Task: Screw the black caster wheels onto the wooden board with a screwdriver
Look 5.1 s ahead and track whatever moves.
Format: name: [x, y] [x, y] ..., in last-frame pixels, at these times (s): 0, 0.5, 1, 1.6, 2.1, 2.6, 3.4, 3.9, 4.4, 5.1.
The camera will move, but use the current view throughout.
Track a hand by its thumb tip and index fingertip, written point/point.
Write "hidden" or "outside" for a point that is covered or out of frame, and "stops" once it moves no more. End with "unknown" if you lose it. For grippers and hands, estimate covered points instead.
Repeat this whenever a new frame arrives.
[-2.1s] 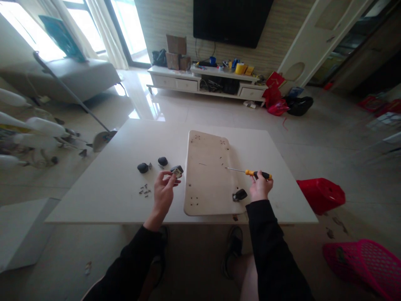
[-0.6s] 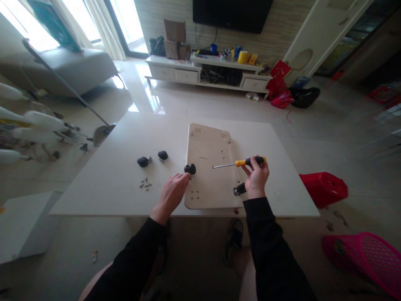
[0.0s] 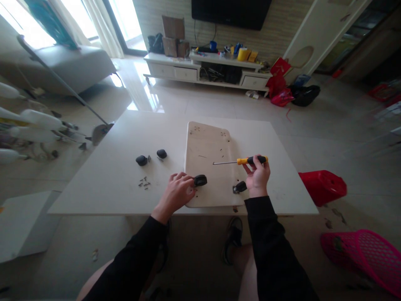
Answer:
yellow and black screwdriver: [243, 161] [238, 161] [230, 165] [229, 165] [230, 164] [230, 164] [228, 170] [235, 168] [248, 168] [244, 173]
black caster wheel: [200, 181] [205, 181] [205, 181] [205, 181] [205, 181] [205, 181] [205, 181] [205, 181] [204, 181] [197, 188]
small metal screw: [214, 164] [208, 166] [202, 180] [199, 180] [198, 178] [198, 177] [197, 178] [202, 176] [211, 169] [204, 179]
left hand: [193, 190]/[194, 190] [192, 184]/[193, 183] [198, 183]/[202, 180] [197, 181]/[197, 183] [197, 180]/[197, 181] [196, 179]/[196, 182] [193, 183]/[195, 184] [200, 179]/[201, 179] [201, 184]/[203, 174] [198, 195]/[201, 188]
right hand: [254, 155]/[258, 157] [250, 155]/[252, 156] [240, 156]/[239, 154] [239, 156]/[240, 154] [240, 156]/[242, 154] [241, 155]/[241, 154] [239, 158]/[241, 161] [248, 158]/[250, 160] [266, 162]/[263, 164] [261, 166]/[259, 166]

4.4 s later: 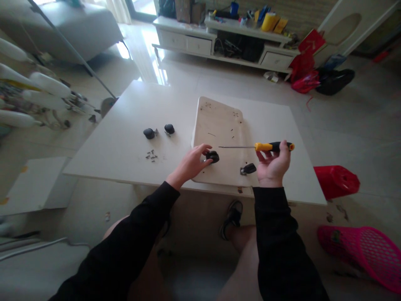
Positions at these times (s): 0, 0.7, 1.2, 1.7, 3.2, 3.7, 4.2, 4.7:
yellow and black screwdriver: [262, 147] [257, 152] [254, 153] [247, 160] [233, 165] [232, 164] [231, 162] [229, 162]
black caster wheel: [212, 157] [204, 163] stops
small metal screw: [220, 147] [214, 157] [211, 158] [211, 172] stops
left hand: [209, 161]/[211, 150] [205, 170]/[209, 163] [203, 170]/[203, 161] [205, 172]/[205, 161] stops
right hand: [286, 140]/[279, 144] [279, 144]/[275, 147] [276, 145]/[271, 145] [264, 148]/[264, 152] [236, 162]/[243, 152] [233, 161]/[240, 153] [227, 162]/[247, 143] [233, 163]/[240, 146]

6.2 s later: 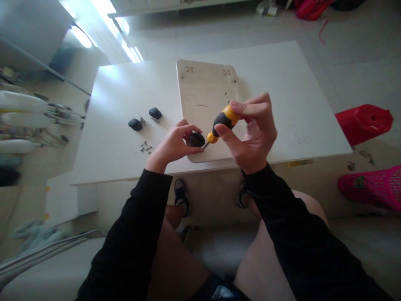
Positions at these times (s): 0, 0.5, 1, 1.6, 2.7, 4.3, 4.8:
yellow and black screwdriver: [217, 130] [220, 133] [217, 128] [215, 127] [217, 133] [260, 86] [255, 92]
left hand: [203, 151]/[201, 135] [199, 150]/[202, 134] [199, 150]/[202, 134] [198, 150]/[203, 134] [199, 150]/[203, 134] [244, 175]/[248, 173] [245, 183]/[246, 180]
right hand: [215, 130]/[226, 109] [218, 131]/[234, 114] [228, 130]/[231, 109] [224, 130]/[230, 105] [224, 141]/[237, 119] [263, 84]/[279, 77] [259, 88]/[274, 83]

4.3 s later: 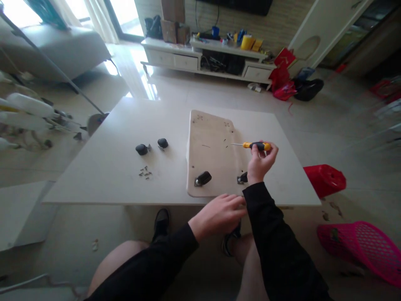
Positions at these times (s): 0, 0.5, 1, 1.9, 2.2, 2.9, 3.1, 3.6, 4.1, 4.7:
yellow and black screwdriver: [252, 145] [248, 148] [245, 150] [239, 155] [239, 154] [237, 155] [237, 155] stops
small metal screw: [226, 146] [226, 146] [218, 151] [202, 161] [202, 161] [201, 162] stops
left hand: [237, 216]/[241, 215] [237, 225]/[239, 222] [238, 224]/[239, 223] [201, 163]/[202, 165] [200, 164]/[201, 165] stops

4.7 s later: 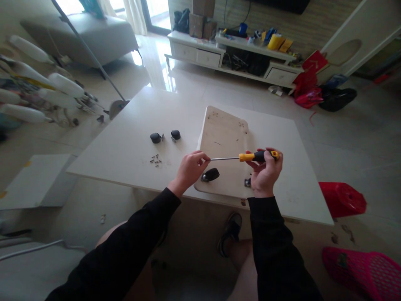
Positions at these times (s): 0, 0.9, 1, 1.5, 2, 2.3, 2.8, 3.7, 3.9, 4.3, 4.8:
yellow and black screwdriver: [247, 157] [254, 164] [251, 166] [232, 176] [228, 178] [225, 176] [215, 183] [217, 174] stops
small metal screw: [210, 160] [212, 174] [210, 179] [204, 181] [202, 182] [202, 183] hidden hidden hidden hidden hidden
left hand: [208, 161]/[209, 163] [204, 172]/[214, 171] [204, 171]/[213, 170] [209, 171]/[211, 170] [207, 173]/[211, 169] [207, 173]/[212, 169] [208, 172]/[212, 168] [218, 173]/[220, 169] [219, 181]/[221, 170] [216, 184]/[216, 177] [216, 183]/[217, 174]
right hand: [267, 150]/[269, 151] [280, 151]/[283, 152] [275, 153]/[281, 153] [240, 172]/[258, 165] [233, 176]/[252, 169] [228, 178]/[244, 165] [215, 185]/[234, 175] [228, 181]/[234, 160] [223, 177]/[234, 160] [234, 178]/[234, 160] [221, 176]/[234, 156]

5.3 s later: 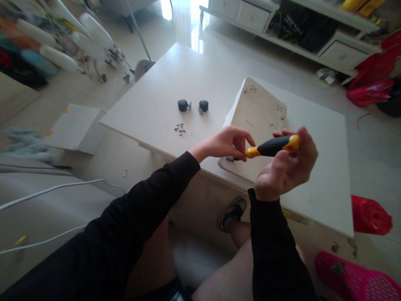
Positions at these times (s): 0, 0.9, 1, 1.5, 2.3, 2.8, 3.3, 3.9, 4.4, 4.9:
right hand: [276, 155]/[303, 130] [270, 155]/[301, 135] [277, 156]/[303, 133] [278, 157]/[309, 141] [280, 158]/[303, 136] [285, 156]/[303, 139] [280, 158]/[307, 136] [284, 160]/[303, 140] [279, 159]/[301, 139] [272, 160]/[305, 138]

